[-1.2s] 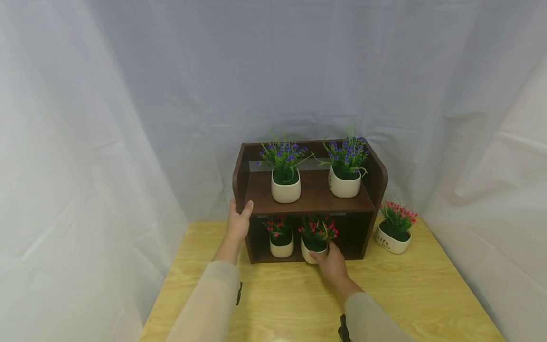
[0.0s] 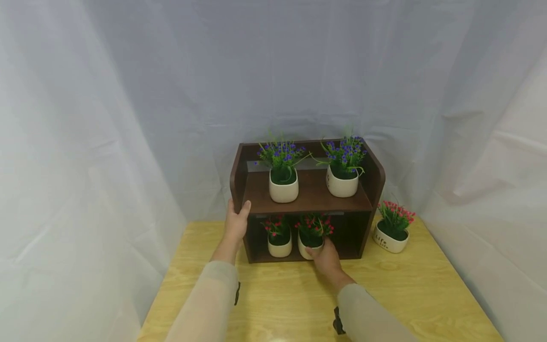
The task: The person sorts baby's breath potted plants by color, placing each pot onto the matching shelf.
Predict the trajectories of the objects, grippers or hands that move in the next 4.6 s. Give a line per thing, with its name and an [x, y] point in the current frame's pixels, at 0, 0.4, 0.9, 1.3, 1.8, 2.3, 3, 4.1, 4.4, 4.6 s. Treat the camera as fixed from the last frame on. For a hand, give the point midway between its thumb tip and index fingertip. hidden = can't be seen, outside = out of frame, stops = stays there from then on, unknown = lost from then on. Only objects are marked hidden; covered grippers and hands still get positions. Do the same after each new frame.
right hand: [305, 239] [305, 240] [313, 241] [324, 258] [345, 268] [372, 263] [392, 249] [387, 237] [385, 239] [384, 241]

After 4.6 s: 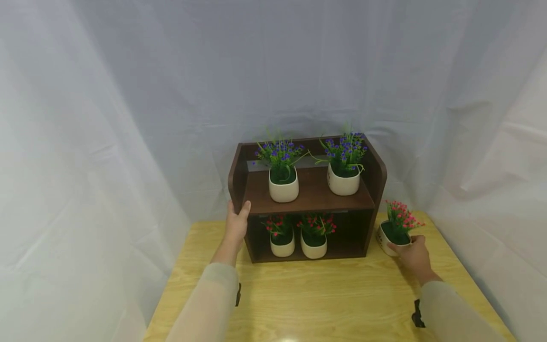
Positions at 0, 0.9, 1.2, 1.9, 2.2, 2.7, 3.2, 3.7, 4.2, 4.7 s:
red baby's breath in white pot: [397, 232] [394, 246] [387, 257] [358, 261] [352, 254] [347, 246] [345, 243] [343, 238] [344, 235] [344, 232]
right hand: [389, 239] [384, 254] [378, 263] [352, 268] [346, 260] [340, 250] [340, 247] [337, 242] [338, 238] [338, 235]

